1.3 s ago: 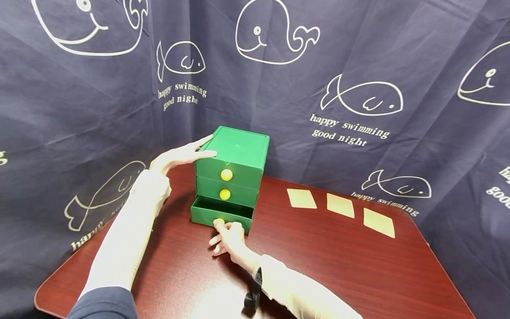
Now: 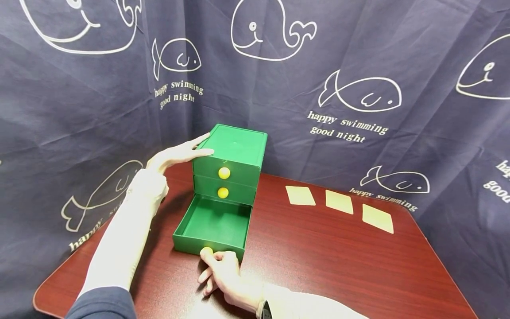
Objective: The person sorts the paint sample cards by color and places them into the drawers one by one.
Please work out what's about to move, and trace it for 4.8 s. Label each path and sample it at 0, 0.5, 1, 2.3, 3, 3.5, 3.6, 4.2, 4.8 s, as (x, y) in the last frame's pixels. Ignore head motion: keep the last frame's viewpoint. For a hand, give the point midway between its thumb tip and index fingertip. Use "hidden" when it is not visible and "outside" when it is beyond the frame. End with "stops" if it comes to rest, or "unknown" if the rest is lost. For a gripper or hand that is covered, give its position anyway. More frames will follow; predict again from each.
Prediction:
pale yellow paint sample card: (300, 196) (300, 196) (300, 196) hidden (296, 194) (287, 195) (285, 195) (277, 206) (260, 221)
right hand: (203, 260) (203, 264) (249, 238) unknown

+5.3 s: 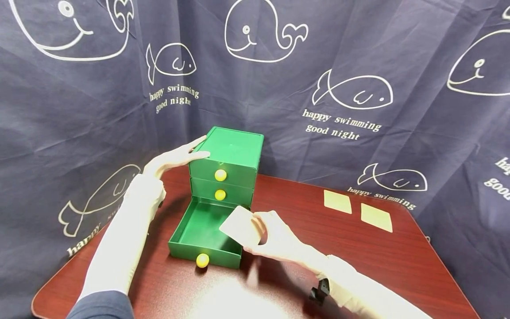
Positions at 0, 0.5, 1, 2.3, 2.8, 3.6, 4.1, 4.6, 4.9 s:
pale yellow paint sample card: (241, 227) (227, 226) (223, 223) (222, 237) stops
pale yellow paint sample card: (376, 217) (376, 217) (376, 217) hidden hidden (354, 202) (338, 200) (317, 202) (302, 204)
right hand: (252, 235) (241, 233) (236, 228) unknown

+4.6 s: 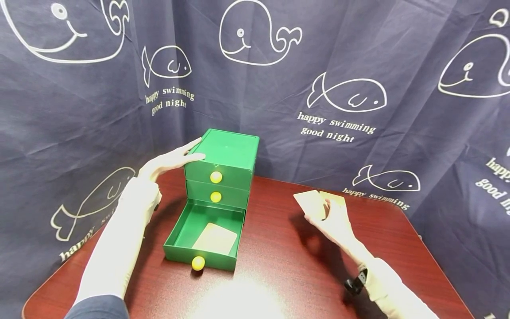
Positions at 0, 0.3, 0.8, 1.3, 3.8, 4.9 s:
pale yellow paint sample card: (311, 205) (296, 207) (273, 213) (240, 224) (215, 239) (215, 239)
pale yellow paint sample card: (335, 201) (335, 201) (335, 201) (335, 201) (323, 198) (276, 210)
right hand: (321, 208) (307, 213) (286, 219) (252, 231) (328, 202) (288, 217)

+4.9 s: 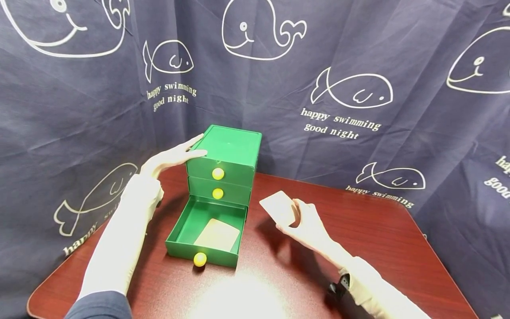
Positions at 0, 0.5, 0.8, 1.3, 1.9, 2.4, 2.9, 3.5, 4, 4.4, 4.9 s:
green drawer with yellow knob: (206, 236) (206, 236) (206, 236) (206, 236) (206, 236) (206, 236) (208, 232) (210, 229) (212, 224) (214, 219) (216, 212)
pale yellow paint sample card: (278, 207) (257, 217) (233, 226) (214, 230) (215, 236) (215, 236) (217, 232) (218, 228) (221, 220) (224, 213) hidden
right hand: (291, 214) (267, 225) (244, 233) (226, 231) (203, 282) (198, 266) (202, 259) (206, 250) (207, 242) (210, 232) (215, 220)

